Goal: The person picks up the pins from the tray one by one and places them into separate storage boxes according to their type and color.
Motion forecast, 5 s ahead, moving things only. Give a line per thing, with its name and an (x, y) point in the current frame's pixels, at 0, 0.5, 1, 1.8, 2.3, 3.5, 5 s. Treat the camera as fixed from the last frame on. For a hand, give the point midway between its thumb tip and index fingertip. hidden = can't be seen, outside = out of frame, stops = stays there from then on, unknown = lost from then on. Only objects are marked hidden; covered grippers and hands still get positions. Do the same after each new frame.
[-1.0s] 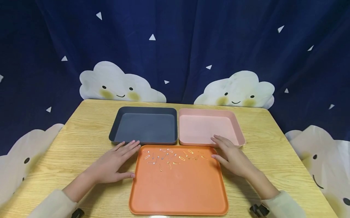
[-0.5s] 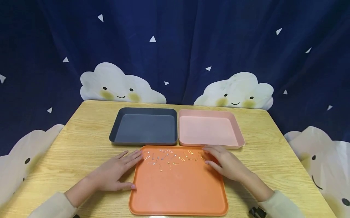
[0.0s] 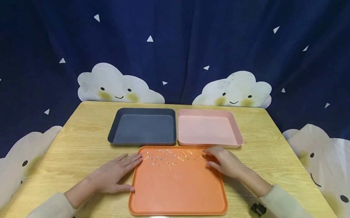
gold safety pin: (202, 158) (202, 158) (200, 159) (197, 164) (196, 158) (199, 131) (204, 127)
right hand: (206, 158) (204, 159) (202, 160) (200, 164) (199, 158) (200, 129) (208, 123)

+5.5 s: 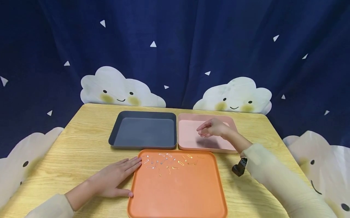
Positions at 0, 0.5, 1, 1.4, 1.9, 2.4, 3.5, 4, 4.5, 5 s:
gold safety pin: (196, 162) (196, 162) (196, 162) (196, 162) (199, 161) (198, 162) (196, 155) (199, 145) (205, 135) (208, 130)
right hand: (201, 132) (198, 153) (204, 159) (204, 161) (203, 159) (201, 160) (198, 151) (201, 141) (206, 134) (209, 128)

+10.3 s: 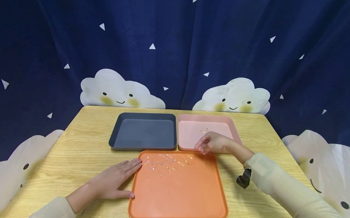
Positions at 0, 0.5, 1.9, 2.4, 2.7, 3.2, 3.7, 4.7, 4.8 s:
gold safety pin: (197, 151) (201, 141) (203, 126) (203, 127) stops
right hand: (201, 151) (204, 140) (207, 124) (203, 129) (199, 138) (194, 156) (192, 165) stops

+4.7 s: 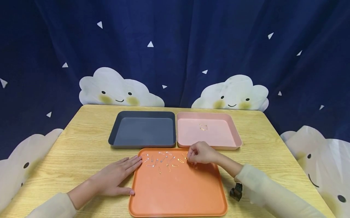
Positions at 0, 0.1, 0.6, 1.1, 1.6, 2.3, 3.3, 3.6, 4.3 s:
gold safety pin: (188, 161) (188, 161) (186, 159) (189, 154) (192, 145) (195, 132) (196, 126) (195, 126) hidden
right hand: (191, 160) (190, 160) (189, 158) (192, 152) (194, 143) (197, 131) (200, 126) (200, 126) (198, 130)

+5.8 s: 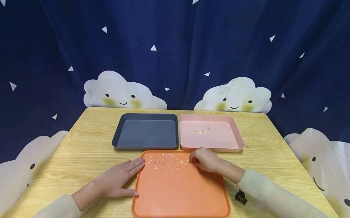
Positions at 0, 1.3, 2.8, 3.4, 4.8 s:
gold safety pin: (191, 158) (189, 160) (202, 133) (202, 127) hidden
right hand: (195, 162) (193, 158) (203, 132) (205, 125) (199, 136)

